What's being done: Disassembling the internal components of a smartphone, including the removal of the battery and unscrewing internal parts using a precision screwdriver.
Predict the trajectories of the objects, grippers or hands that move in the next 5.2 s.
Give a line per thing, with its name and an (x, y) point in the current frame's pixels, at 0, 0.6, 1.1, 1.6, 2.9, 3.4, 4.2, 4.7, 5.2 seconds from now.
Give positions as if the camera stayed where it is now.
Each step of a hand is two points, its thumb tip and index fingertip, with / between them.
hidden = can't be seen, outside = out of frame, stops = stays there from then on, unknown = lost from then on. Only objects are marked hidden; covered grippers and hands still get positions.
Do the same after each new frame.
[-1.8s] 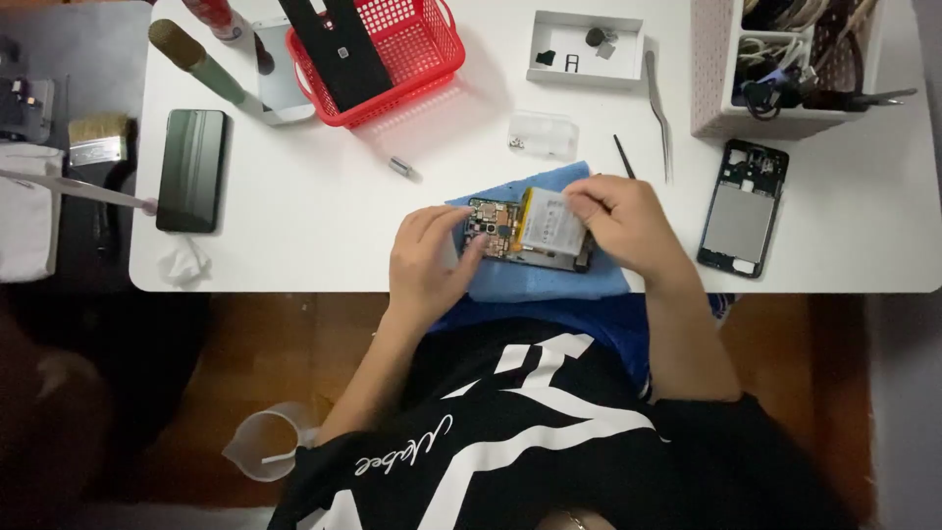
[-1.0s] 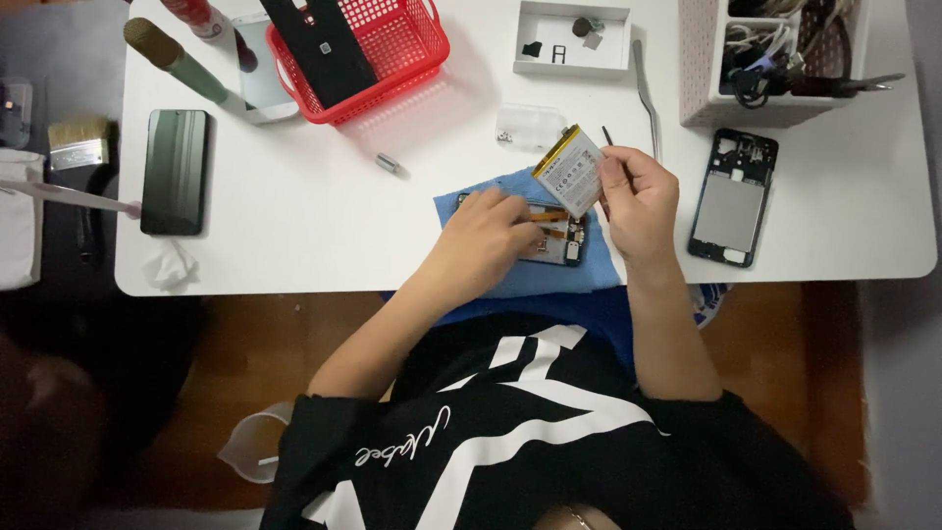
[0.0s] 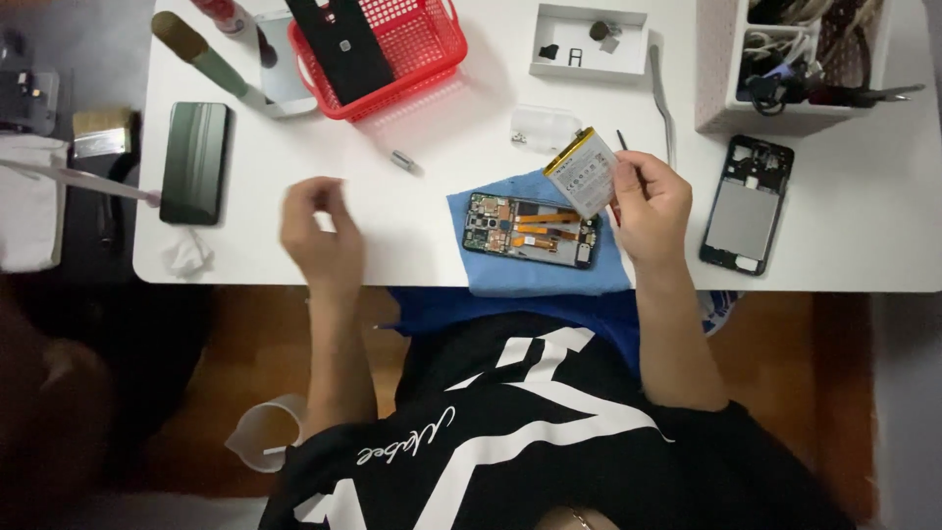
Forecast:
silver phone battery with yellow edge: (583, 172) (543, 230) (548, 236) (547, 236) (549, 230) (547, 229) (543, 228) (531, 232) (554, 231)
left hand: (329, 187)/(338, 184) (468, 229)/(464, 205) (497, 256)/(481, 217) (501, 259)/(480, 203) (565, 304)/(575, 256) (563, 308)/(574, 254) (557, 280)/(572, 253) (562, 275)/(568, 256) (578, 303)/(575, 253)
right hand: (617, 157)/(603, 157) (560, 201)/(548, 211) (560, 208)/(554, 214) (557, 216)/(561, 215) (555, 216)/(559, 211) (553, 213)/(562, 211) (558, 222)/(536, 213) (531, 219)/(521, 219) (670, 196)/(701, 147)

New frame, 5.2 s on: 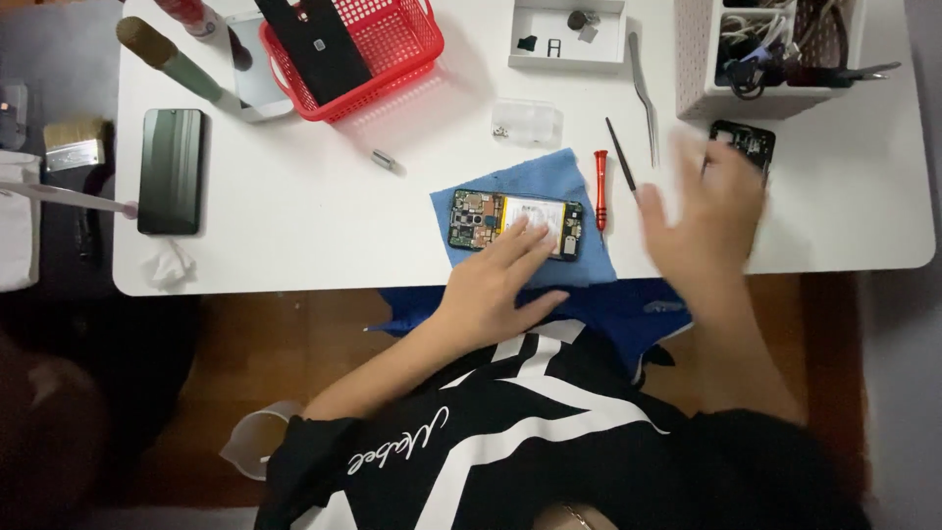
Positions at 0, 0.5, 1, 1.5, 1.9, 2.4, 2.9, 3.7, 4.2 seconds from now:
opened smartphone body: (515, 224) (524, 201) (524, 201) (524, 201) (524, 201) (517, 217) (522, 219) (512, 221) (510, 221)
black phone midframe with gray panel: (743, 155) (746, 186) (673, 166) (539, 119) (530, 195) (519, 210) (526, 214) (514, 219) (512, 219)
left hand: (561, 296)/(556, 246) (397, 512)/(596, 467) (431, 407)/(546, 299) (482, 369)/(513, 215) (483, 222)/(471, 143) (476, 245)/(481, 201) (474, 263)/(471, 169) (469, 248)/(467, 190) (464, 242)/(471, 187)
right hand: (649, 184)/(676, 133) (724, 225)/(814, 182) (715, 204)/(715, 196) (561, 163)/(543, 146) (542, 224)/(522, 212) (526, 256)/(521, 212) (527, 261)/(523, 217) (536, 262)/(530, 221) (537, 264)/(528, 215)

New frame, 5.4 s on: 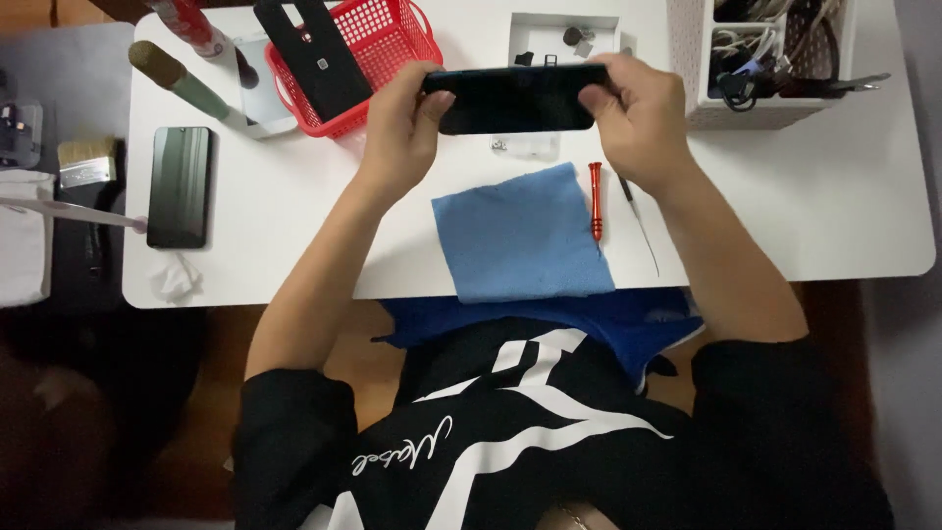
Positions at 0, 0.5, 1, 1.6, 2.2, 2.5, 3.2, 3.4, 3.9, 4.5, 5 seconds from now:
opened smartphone body: (515, 100) (501, 81) (472, 88) (484, 127) (483, 118) (482, 106) (515, 184) (519, 199) (511, 197) (525, 214) (510, 210)
left hand: (448, 89)/(446, 89) (450, 98)/(452, 85) (460, 100)/(464, 91) (480, 135)/(495, 117) (469, 125)/(485, 104) (464, 126)/(476, 112) (506, 181)/(514, 165) (504, 199)/(515, 185) (493, 195)/(510, 178) (511, 188)/(509, 197) (495, 157)/(492, 189)
right hand: (585, 92)/(580, 79) (541, 117)/(553, 69) (541, 112)/(533, 133) (517, 186)/(563, 220) (495, 189)/(547, 215) (500, 188)/(532, 214) (531, 149)/(569, 184) (533, 153)/(571, 190) (545, 141)/(582, 192) (531, 146)/(515, 140) (530, 149)/(511, 138)

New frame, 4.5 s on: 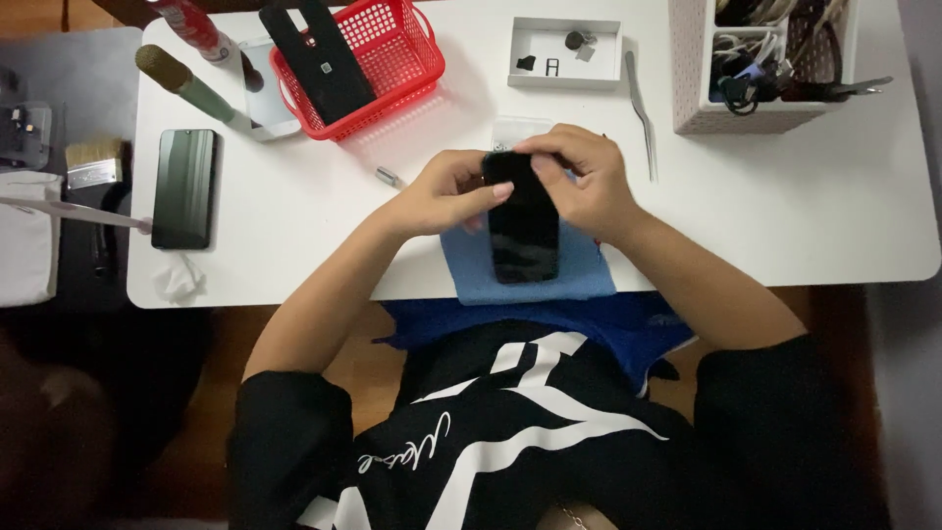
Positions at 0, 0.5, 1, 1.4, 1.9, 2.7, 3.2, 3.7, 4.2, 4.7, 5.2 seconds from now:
opened smartphone body: (523, 216) (513, 214) (521, 234) (527, 232) (531, 252) (505, 234) (509, 234) (508, 234) (507, 231) (511, 227) (500, 221)
black phone midframe with gray panel: hidden hidden (529, 207) (527, 229) (531, 250) (505, 234) (509, 232) (508, 234) (507, 229) (511, 226) (500, 220)
blue cleaning cloth: (567, 262) (567, 262) (567, 262) (567, 262) (567, 262) (567, 262) (567, 262) (567, 262) (567, 262) (498, 270) (534, 298)
left hand: (512, 191)/(510, 200) (496, 160)/(493, 192) (510, 213)/(512, 212) (517, 239)/(523, 213) (515, 250)/(518, 221) (474, 235)/(489, 221) (493, 255)/(491, 235) (497, 258)/(490, 239) (503, 262)/(484, 196) (497, 257)/(479, 202) (496, 253)/(475, 204)
right hand: (532, 149)/(515, 143) (530, 152)/(512, 141) (523, 201)/(505, 189) (527, 230)/(513, 212) (553, 264)/(532, 239) (564, 258)/(549, 175) (526, 265)/(536, 185) (521, 264)/(523, 190) (519, 264)/(519, 197) (542, 269)/(557, 195) (577, 319)/(574, 305)

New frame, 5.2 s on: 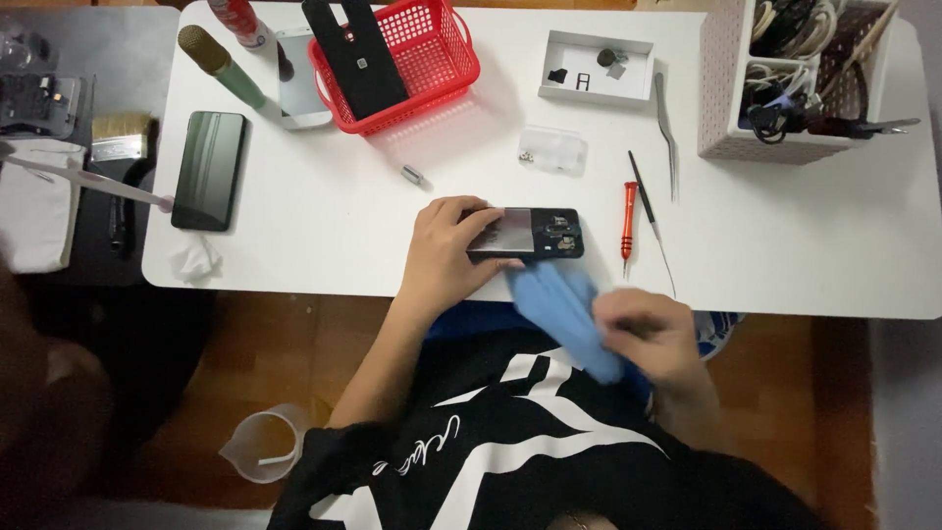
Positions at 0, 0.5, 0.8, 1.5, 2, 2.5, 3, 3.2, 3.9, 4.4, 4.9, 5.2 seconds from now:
opened smartphone body: (523, 233) (531, 222) (533, 222) (519, 220) (519, 220) (519, 220) (519, 220) (519, 220) (508, 205) (495, 205) stops
black phone midframe with gray panel: (523, 231) (531, 222) (533, 221) (519, 220) (519, 220) (519, 220) (519, 220) (519, 220) (508, 205) (495, 205) stops
blue cleaning cloth: (564, 312) (772, 266) (889, 240) stops
red precision screwdriver: (629, 222) (629, 222) (629, 222) (612, 117) (580, 131) (570, 137) (577, 131) (589, 125) (623, 117) (609, 122) stops
left hand: (516, 263)/(500, 213) (515, 253)/(507, 209) (517, 245)/(509, 210) (529, 147)/(537, 132) (530, 143)/(526, 136) (530, 142)/(526, 136) (532, 141)/(527, 138) (530, 134)/(523, 132) (520, 198)/(515, 101) (509, 196)/(505, 114) stops

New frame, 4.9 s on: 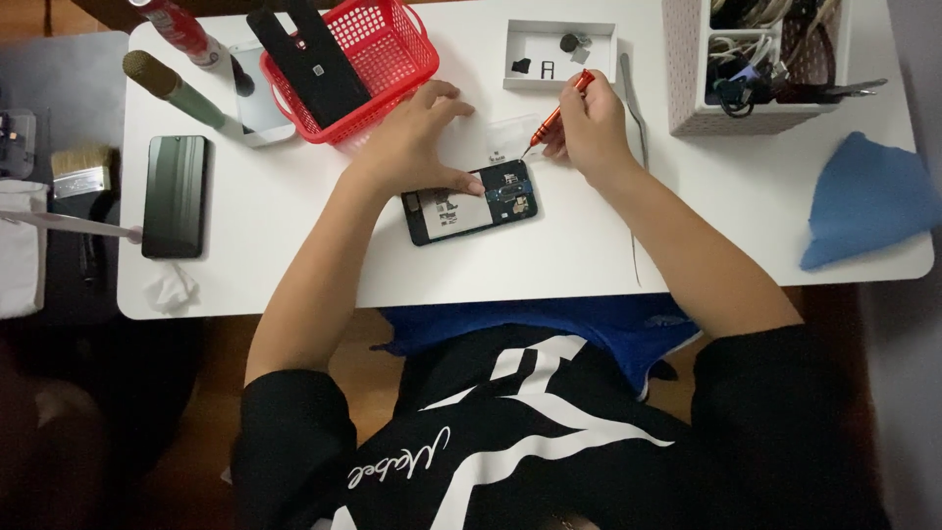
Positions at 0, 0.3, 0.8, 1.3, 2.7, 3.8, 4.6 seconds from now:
right hand: (572, 90)/(564, 101) (572, 91)/(564, 101) (574, 90)/(565, 99) (573, 86)/(566, 100) (573, 88)/(567, 99) (516, 137)/(503, 99) (519, 127)/(507, 86)

